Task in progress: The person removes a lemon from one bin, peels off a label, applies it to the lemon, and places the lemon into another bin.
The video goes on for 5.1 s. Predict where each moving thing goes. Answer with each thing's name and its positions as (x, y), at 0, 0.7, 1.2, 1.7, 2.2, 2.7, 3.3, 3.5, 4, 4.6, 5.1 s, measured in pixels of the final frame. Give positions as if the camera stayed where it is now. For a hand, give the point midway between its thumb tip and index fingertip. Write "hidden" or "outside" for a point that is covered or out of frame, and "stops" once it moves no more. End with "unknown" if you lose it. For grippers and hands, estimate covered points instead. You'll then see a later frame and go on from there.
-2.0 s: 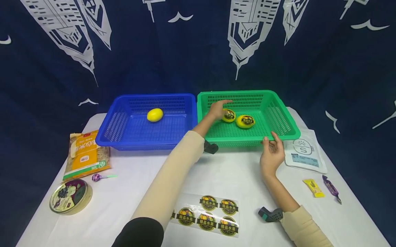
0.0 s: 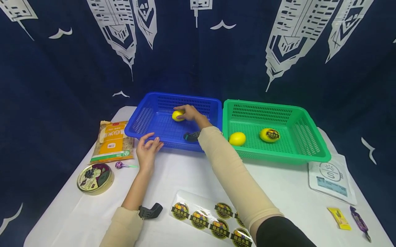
yellow lemon: (178, 116) (180, 116) (187, 110) (234, 158) (227, 180) stops
round black and gold label: (223, 211) (223, 211) (223, 211) (223, 211) (223, 211) (223, 211) (223, 211) (223, 204) (224, 202) (241, 193) (232, 186)
left hand: (160, 136) (160, 136) (161, 136) (161, 136) (161, 136) (174, 146) (213, 200) (212, 197) (211, 196) (217, 182) (231, 182)
right hand: (179, 113) (183, 114) (190, 110) (239, 159) (231, 180) (232, 180) (234, 203) (233, 203) (234, 201) (251, 190) (241, 182)

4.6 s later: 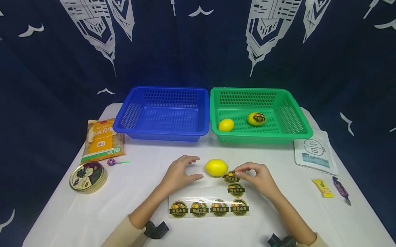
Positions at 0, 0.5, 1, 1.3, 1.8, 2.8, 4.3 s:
round black and gold label: (231, 177) (223, 171) (218, 168) stops
left hand: (206, 169) (220, 168) (220, 168) (219, 168) (219, 168) (218, 167) (216, 164)
right hand: (239, 173) (230, 167) (224, 163) (224, 162) (224, 161) (222, 168) (223, 168)

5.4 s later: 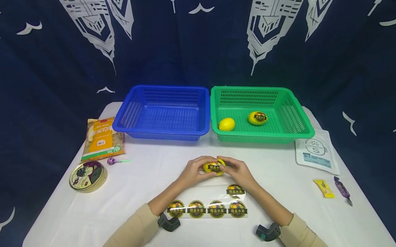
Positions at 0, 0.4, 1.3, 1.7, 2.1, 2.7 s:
yellow lemon: (214, 167) (214, 167) (213, 167) (216, 124) (245, 91) (242, 111)
round black and gold label: (214, 167) (215, 167) (214, 168) (216, 124) (247, 91) (244, 109)
left hand: (221, 168) (221, 169) (220, 168) (223, 124) (253, 91) (250, 109)
right hand: (223, 162) (225, 164) (265, 140) (282, 132) stops

